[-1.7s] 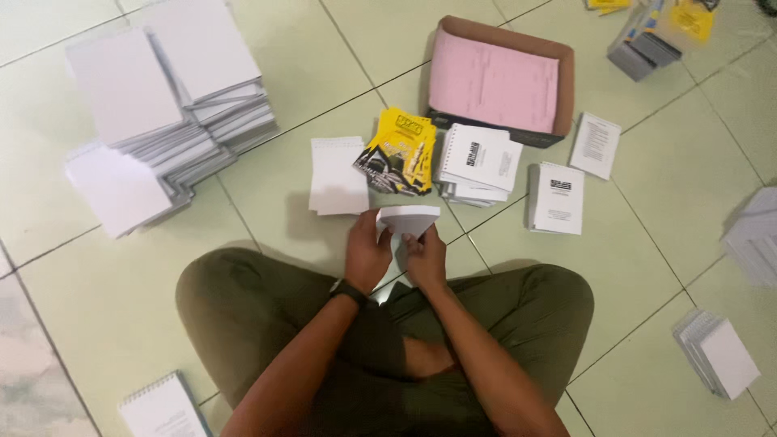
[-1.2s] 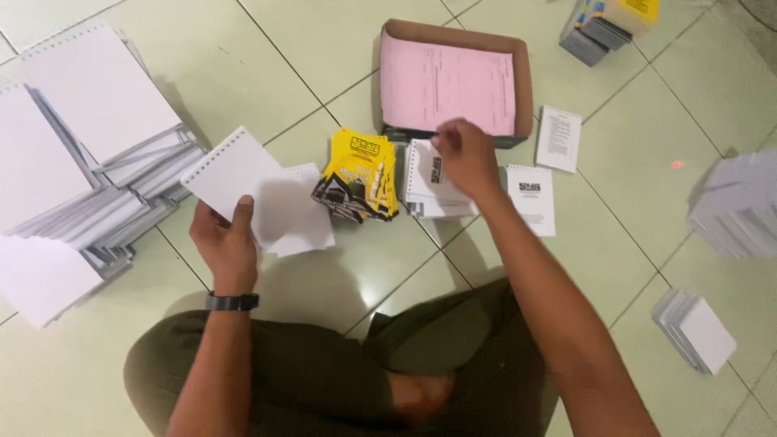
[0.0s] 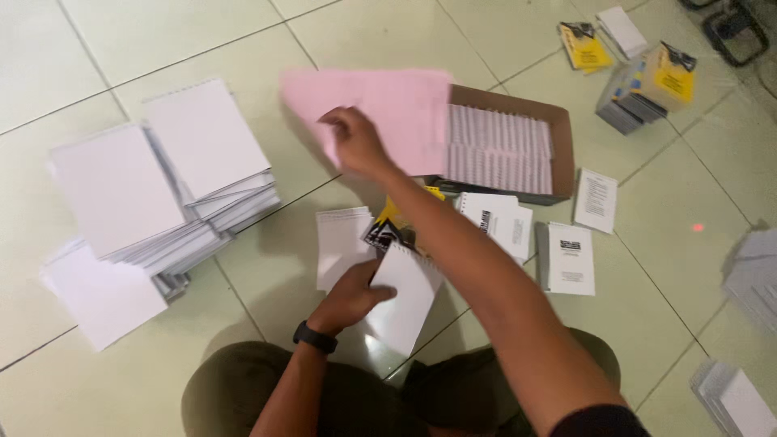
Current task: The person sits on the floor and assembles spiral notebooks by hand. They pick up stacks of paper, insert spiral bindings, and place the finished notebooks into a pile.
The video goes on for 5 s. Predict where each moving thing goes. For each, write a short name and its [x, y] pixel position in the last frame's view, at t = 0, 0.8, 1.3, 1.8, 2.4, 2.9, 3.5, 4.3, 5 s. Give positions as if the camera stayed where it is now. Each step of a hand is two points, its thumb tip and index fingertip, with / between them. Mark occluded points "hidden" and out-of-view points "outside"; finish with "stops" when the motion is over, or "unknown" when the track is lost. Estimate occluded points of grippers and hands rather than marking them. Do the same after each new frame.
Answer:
white punched page stack with blank cover: [402, 297] [418, 310] [416, 306] [402, 271] [372, 259] [375, 262] [379, 264] [396, 281] [413, 310]
pink printed sheet: [370, 119] [318, 146] stops
bunch of white wire spirals: hidden [547, 178] [547, 178] [600, 183] [464, 311] [461, 319] [467, 335] [467, 335] hidden
single white wire spiral: hidden hidden hidden hidden hidden hidden hidden [477, 325] [487, 301]
left hand: [392, 297]/[398, 288] [415, 305]/[421, 295] [414, 303]/[412, 298] [399, 279]/[399, 253] [369, 264]/[365, 250] [371, 266]/[368, 254] [375, 270]/[372, 255] [393, 285]/[392, 266] [408, 315]/[415, 288]
right hand: [337, 126]/[313, 119] [536, 180]/[549, 179] [532, 182]/[545, 176] [576, 207]/[585, 191] [455, 323]/[461, 309] [466, 316]/[471, 315] [518, 308]/[519, 302] [486, 328]/[484, 319] [495, 306]/[482, 277]

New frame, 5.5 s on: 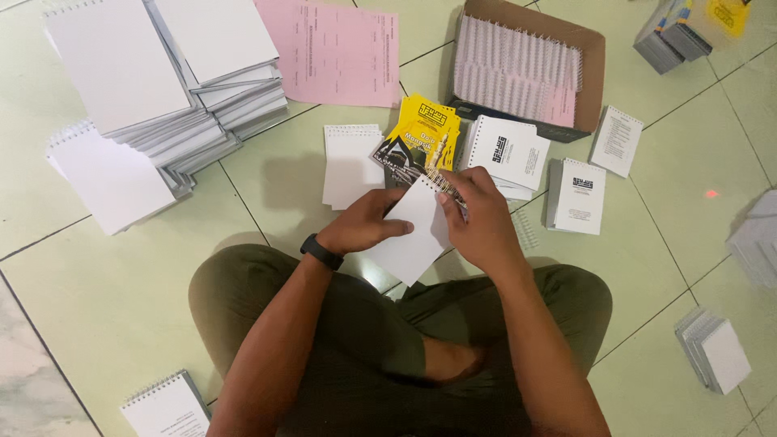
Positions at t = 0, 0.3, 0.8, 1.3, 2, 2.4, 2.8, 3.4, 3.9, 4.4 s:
white punched page stack with blank cover: [413, 231] [414, 229] [418, 234] [413, 234] [412, 216] [412, 210] [411, 220] [406, 222] [396, 217] [396, 216]
single white wire spiral: [446, 191] [450, 191] [445, 188] [437, 183] [437, 185] [434, 189] [438, 189] [431, 182] [422, 176] [423, 174]
left hand: [415, 232]/[428, 211] [413, 231]/[427, 214] [417, 232]/[430, 210] [412, 229]/[425, 201] [402, 225]/[410, 189] [402, 219]/[412, 192] [403, 223]/[415, 200] [401, 217]/[400, 208] [394, 211]/[395, 196] [398, 209]/[398, 197]
right hand: [444, 199]/[442, 179] [446, 200]/[444, 183] [438, 213]/[443, 188] [425, 197]/[428, 186] [422, 189]/[422, 183] [414, 200]/[420, 189] [424, 203]/[433, 194] [433, 202]/[446, 197] [424, 201]/[442, 191] [430, 201]/[452, 193]

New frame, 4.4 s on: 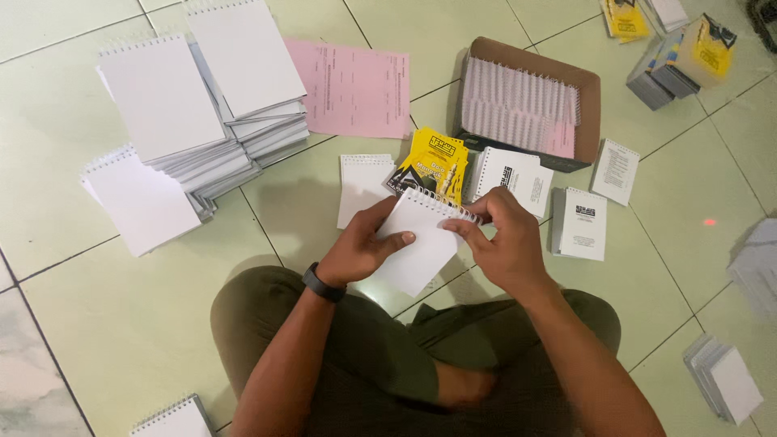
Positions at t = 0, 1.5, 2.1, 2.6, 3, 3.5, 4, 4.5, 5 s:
white punched page stack with blank cover: [418, 242] [419, 239] [424, 244] [425, 247] [430, 254] [421, 243] [417, 245] [402, 221] [403, 230]
single white wire spiral: [442, 203] [441, 212] [451, 210] [453, 216] [452, 216] [447, 209] [447, 192] [409, 176] [413, 182]
left hand: [421, 235]/[420, 224] [417, 242]/[419, 233] [420, 242]/[426, 232] [423, 245]/[426, 233] [431, 248]/[431, 236] [421, 239]/[416, 230] [393, 223]/[422, 225] [368, 187]/[428, 203] [352, 188]/[418, 200]
right hand: [448, 228]/[469, 220] [433, 224]/[443, 210] [438, 230]/[448, 213] [450, 241]/[459, 232] [442, 229]/[454, 217] [449, 233]/[461, 225] [456, 211]/[452, 205] [401, 278]/[395, 254] [413, 249]/[412, 249]

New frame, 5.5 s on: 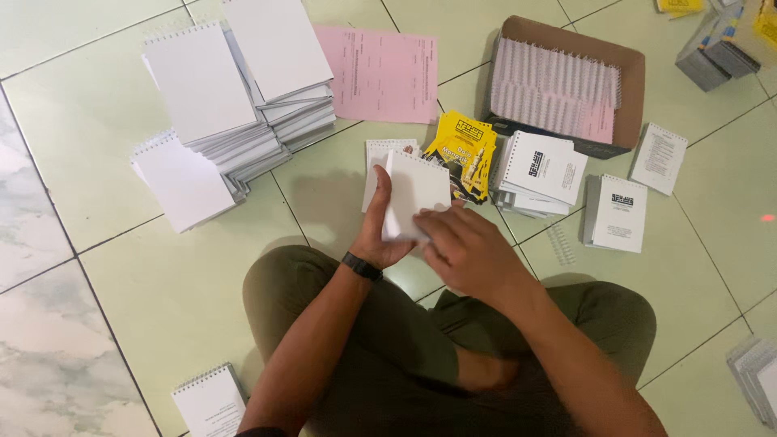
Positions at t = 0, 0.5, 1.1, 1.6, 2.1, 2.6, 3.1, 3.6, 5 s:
white punched page stack with blank cover: [416, 199] [421, 196] [421, 204] [422, 208] [423, 210] [424, 211] [426, 210] [425, 210] [412, 218]
left hand: [377, 175]/[427, 180] [374, 172]/[445, 176] [374, 178]/[442, 180] [372, 175]/[443, 182] [379, 175]/[442, 186] [379, 176]/[439, 185] [381, 179]/[442, 190] [380, 176]/[441, 188] [407, 203]/[417, 188]
right hand: [420, 249]/[415, 224] [434, 246]/[429, 224] [435, 247]/[429, 226] [439, 235]/[433, 227] [448, 226]/[438, 224] [452, 221]/[440, 232] [450, 224]/[438, 237] [445, 226]/[428, 233] [433, 249]/[440, 214]

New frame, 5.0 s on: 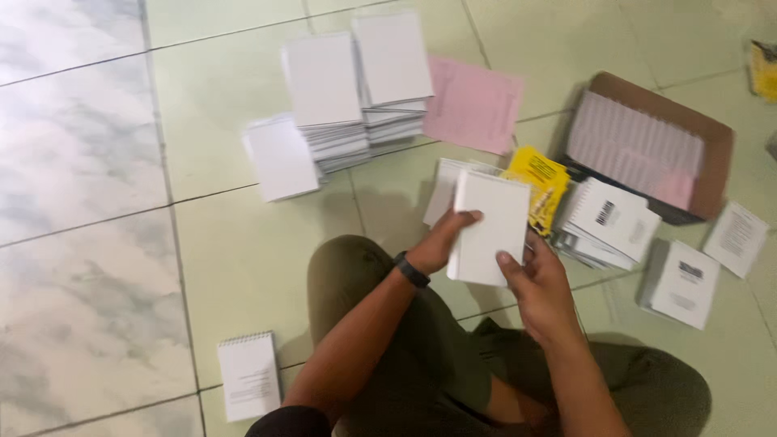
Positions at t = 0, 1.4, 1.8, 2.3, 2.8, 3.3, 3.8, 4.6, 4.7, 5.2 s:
white punched page stack with blank cover: [489, 227] [278, 158] stops
single white wire spiral: [499, 176] hidden [262, 122] stops
white punched page stack with black logo: [606, 215] [606, 215] [608, 206] [606, 217] [610, 220] [609, 220] [549, 265] [556, 262] stops
left hand: [490, 211]/[495, 203] [258, 178]/[242, 174] [443, 221]/[448, 194] [432, 211]/[436, 194] [432, 213]/[438, 199] [435, 213]/[440, 203] [549, 281]/[525, 245] [547, 262]/[554, 245] [546, 261]/[556, 249] [551, 267]/[557, 251]
right hand: [502, 261]/[512, 231] [529, 298]/[527, 290] [622, 212]/[627, 183] [619, 227]/[622, 194] [620, 233]/[628, 202] [620, 230]/[630, 200] [557, 291]/[571, 262] [566, 282]/[580, 264] [569, 279]/[575, 269] [567, 280]/[569, 275]

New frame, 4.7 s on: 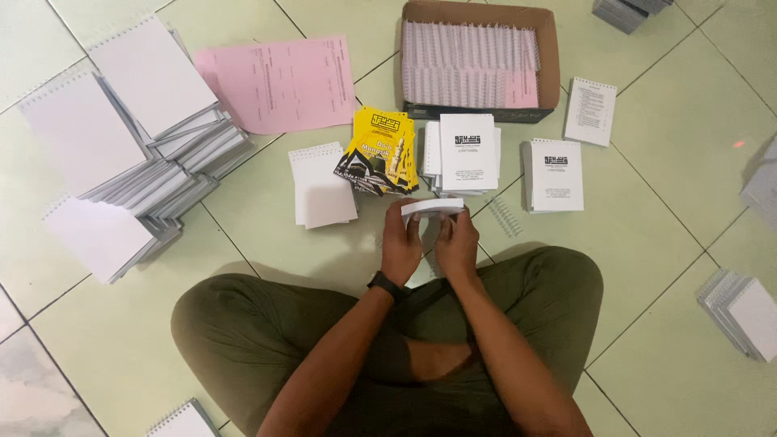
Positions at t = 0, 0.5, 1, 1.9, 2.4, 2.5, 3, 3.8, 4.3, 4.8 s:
white punched page stack with black logo: [432, 210] [436, 214] [292, 155] [278, 174] [244, 169] [242, 167] [246, 168] [278, 189] [390, 213] [429, 213]
yellow and black printed cover: [376, 151] [376, 151] [374, 151] [292, 166] [257, 161] [255, 158] [258, 158] [289, 178] hidden hidden
blank white punched cover sheet: [323, 186] [323, 186] [323, 186] [323, 186] [311, 197] [313, 197] [310, 200] [336, 191] [390, 215] [429, 218]
left hand: [412, 219]/[415, 204] [420, 222]/[418, 205] [284, 158]/[271, 137] [285, 163]/[281, 154] [242, 164]/[233, 157] [239, 160]/[231, 155] [242, 163]/[226, 149] [276, 182]/[267, 168] [383, 220]/[365, 188] [411, 226]/[410, 209]
right hand: [447, 223]/[450, 211] [448, 224]/[449, 218] [382, 170]/[421, 151] [319, 185]/[332, 163] [317, 227]/[313, 219] [325, 221]/[313, 209] [323, 222]/[322, 225] [354, 232]/[353, 223] [405, 231]/[408, 213] [441, 230]/[446, 214]

